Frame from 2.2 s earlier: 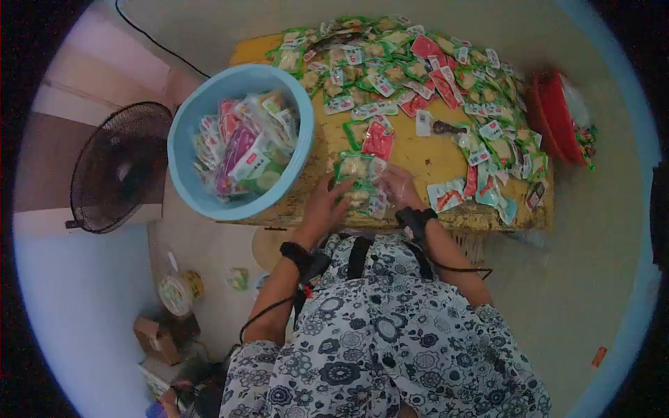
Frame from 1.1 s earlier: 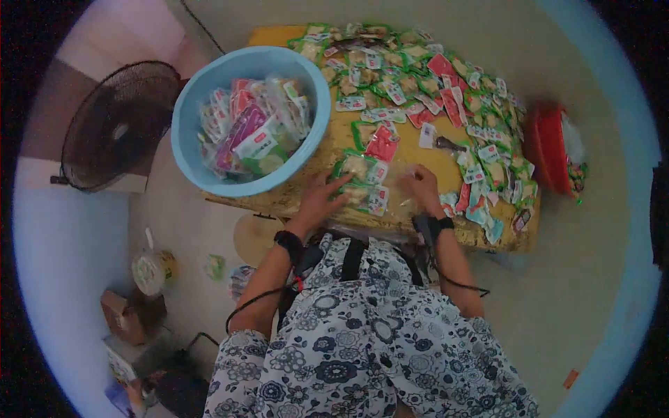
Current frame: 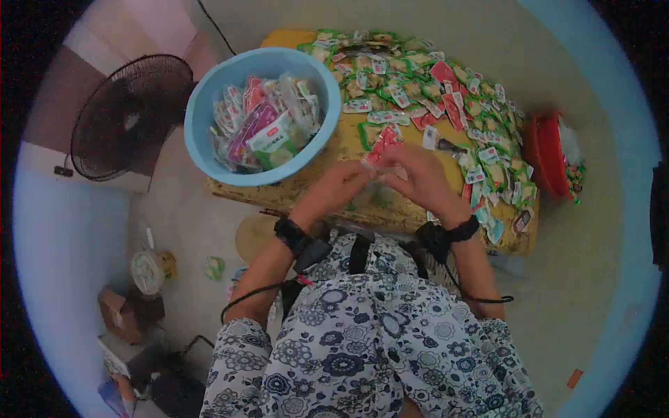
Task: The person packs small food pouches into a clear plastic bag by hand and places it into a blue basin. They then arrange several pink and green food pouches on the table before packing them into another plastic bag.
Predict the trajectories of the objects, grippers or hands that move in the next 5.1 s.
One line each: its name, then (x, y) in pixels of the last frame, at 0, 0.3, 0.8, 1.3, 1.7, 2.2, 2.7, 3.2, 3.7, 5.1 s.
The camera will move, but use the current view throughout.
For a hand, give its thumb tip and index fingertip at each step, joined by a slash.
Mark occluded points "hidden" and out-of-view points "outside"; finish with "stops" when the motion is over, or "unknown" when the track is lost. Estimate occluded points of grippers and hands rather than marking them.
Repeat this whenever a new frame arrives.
clear plastic bag with green food pouches: (371, 183) (382, 188) (395, 182) (399, 183) (404, 181) (421, 186) (416, 183) (406, 181) (398, 177) (393, 177)
left hand: (371, 180)/(372, 173) (366, 174)/(369, 175) (368, 168)/(371, 164) (373, 167)/(374, 163) (372, 167)/(372, 161) (426, 177)/(434, 163) (397, 168)/(395, 159) (372, 164)/(372, 158) (370, 164)/(367, 159) (379, 190)/(380, 165)
right hand: (385, 174)/(385, 155) (417, 179)/(422, 168) (432, 177)/(433, 169) (434, 180)/(437, 178) (438, 180)/(438, 181) (443, 182)/(445, 175) (448, 181)/(451, 175) (434, 185)/(441, 167) (428, 176)/(430, 171) (441, 181)/(438, 177)

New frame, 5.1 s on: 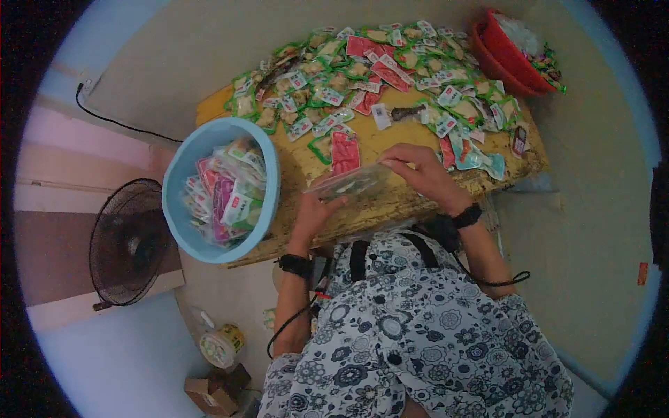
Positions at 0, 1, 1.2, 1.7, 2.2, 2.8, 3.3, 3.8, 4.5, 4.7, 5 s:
clear plastic bag with green food pouches: (348, 184) (360, 207) (367, 199) (371, 193) (344, 194) (339, 192) (337, 193) (338, 189) (344, 190) stops
left hand: (347, 200)/(337, 176) (334, 197)/(358, 192) (345, 206)/(368, 197) (382, 227)/(373, 201) (350, 208)/(343, 198) (346, 200)/(341, 189) (342, 204)/(335, 186) (333, 203)/(316, 179) (312, 191)/(307, 181) (312, 190)/(310, 185) (308, 186)/(307, 183)
right hand: (390, 164)/(387, 162) (376, 152)/(377, 152) (385, 135)/(386, 136) (397, 132)/(396, 135) (377, 159)/(374, 157) (379, 175)/(376, 170) (376, 170)/(373, 164) (378, 171)/(377, 164) (381, 176)/(378, 167) (375, 187)/(371, 163) (362, 200)/(352, 179)

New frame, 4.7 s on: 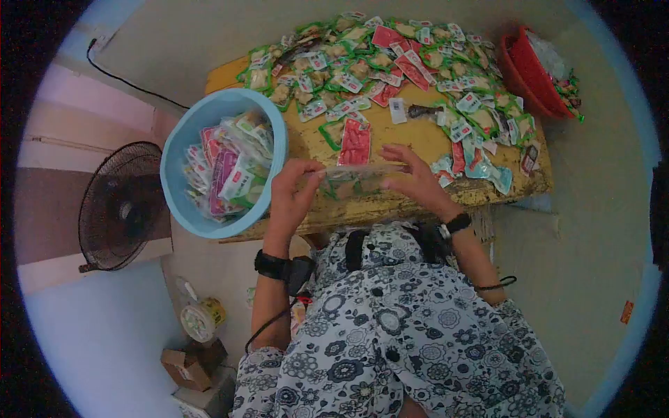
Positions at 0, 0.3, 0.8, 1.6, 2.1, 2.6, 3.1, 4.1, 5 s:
clear plastic bag with green food pouches: (355, 181) (353, 181) (356, 173) (363, 179) (364, 177) (360, 174) (362, 169) (364, 170) (373, 171)
left hand: (321, 174)/(319, 169) (318, 170)/(316, 167) (314, 158)/(316, 158) (335, 177)/(332, 167) (359, 196)/(349, 170) (353, 188)/(353, 175) (338, 174)/(340, 169) (330, 170)/(332, 167) (352, 167)/(350, 158)
right hand: (386, 181)/(385, 156) (368, 192)/(361, 169) (388, 190)/(393, 165) (387, 186)/(388, 175) (384, 183)/(384, 168) (387, 182)/(386, 165) (393, 152)/(388, 149) (405, 151)/(403, 151) (397, 161)/(397, 148)

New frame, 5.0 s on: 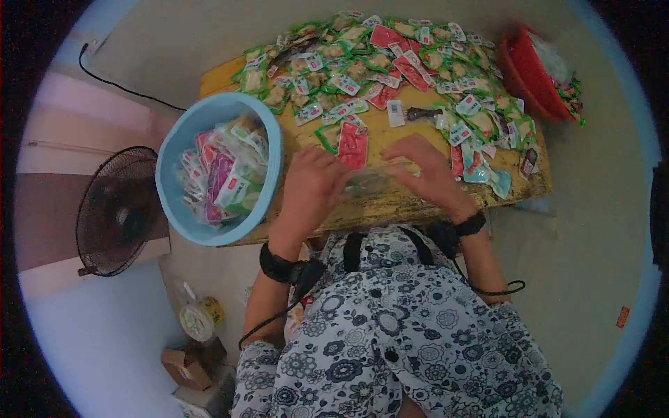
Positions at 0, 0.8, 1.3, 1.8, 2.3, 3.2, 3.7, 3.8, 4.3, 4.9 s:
clear plastic bag with green food pouches: (368, 182) (373, 180) (366, 182) (367, 177) (366, 172) (380, 174) (382, 185) (382, 184) (356, 164) (163, 180)
left hand: (346, 178)/(345, 169) (351, 178)/(350, 169) (336, 184)/(330, 176) (332, 181)/(335, 173) (330, 173)/(336, 171) (365, 182)/(375, 154) (362, 190)/(368, 180) (358, 187)/(360, 180) (343, 174)/(344, 170) (156, 184)/(159, 188)
right hand: (392, 172)/(393, 158) (412, 166)/(406, 157) (410, 165)/(404, 160) (402, 173)/(395, 164) (401, 168)/(395, 173) (389, 173)/(397, 173) (393, 173)/(396, 172) (398, 169)/(399, 167) (416, 176)/(414, 176) (408, 184)/(407, 184)

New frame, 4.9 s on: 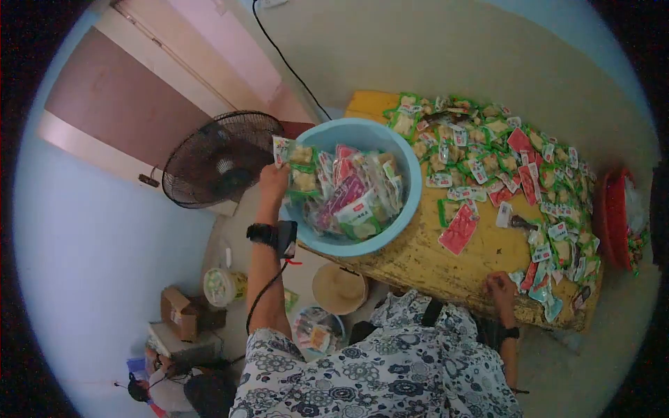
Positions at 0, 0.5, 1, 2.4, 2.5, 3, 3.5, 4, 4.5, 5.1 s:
clear plastic bag with green food pouches: (299, 167) (305, 172) (319, 178) stops
empty clear plastic bag: hidden hidden hidden (471, 287) (475, 287) (458, 258) (403, 242) (423, 243) (446, 231) (425, 246)
pink food pouch: (459, 228) (459, 228) (459, 228) (459, 228) (459, 228) (459, 228) (467, 222) (492, 240) (505, 238) (505, 238)
small green food pouch: (447, 211) (447, 211) (447, 211) (447, 211) (447, 211) (447, 211) (450, 208) (501, 212) stops
left hand: (290, 166)/(287, 169) (289, 167)/(270, 155) (393, 194)/(392, 174) (462, 276)/(461, 273) (462, 273)/(461, 272) (424, 226)/(420, 229) (373, 233)/(369, 236) (406, 244)/(399, 238) (470, 256)/(461, 254) (452, 257)/(448, 256)
right hand: (489, 279)/(488, 278) (500, 291)/(501, 288) (480, 310)/(484, 302) (483, 270)/(482, 268) (487, 271)/(486, 269) (514, 237)/(516, 232) (440, 237)/(438, 224) (498, 231)/(498, 220) (438, 252)/(425, 241) (466, 253)/(463, 253)

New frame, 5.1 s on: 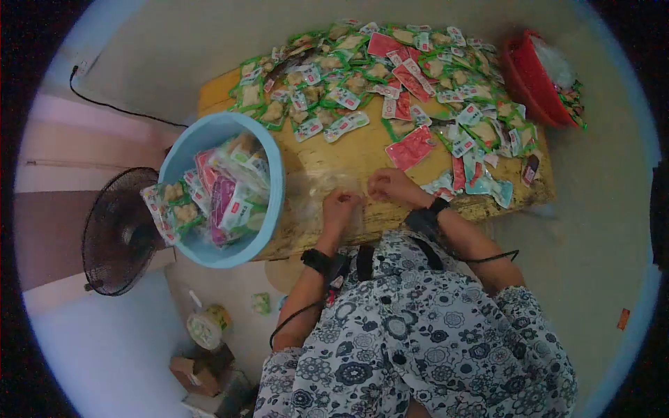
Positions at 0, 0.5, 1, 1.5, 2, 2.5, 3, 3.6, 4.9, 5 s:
empty clear plastic bag: (324, 201) (331, 193) (334, 190) (334, 190) (331, 193) (329, 191) (336, 184) (332, 183) (327, 182) (327, 181)
green food pouch with white label: (482, 130) (482, 130) (482, 130) (482, 130) (482, 130) (482, 130) (482, 130) (482, 130) (441, 154) (433, 155)
right hand: (370, 185)/(369, 185) (365, 194)/(368, 198) (370, 193)/(372, 197) (374, 193)/(375, 197) (369, 191)/(370, 195) (367, 187)/(368, 190) (377, 195)/(382, 197) (447, 150)/(451, 147) (460, 163)/(460, 153) (456, 162)/(454, 154)

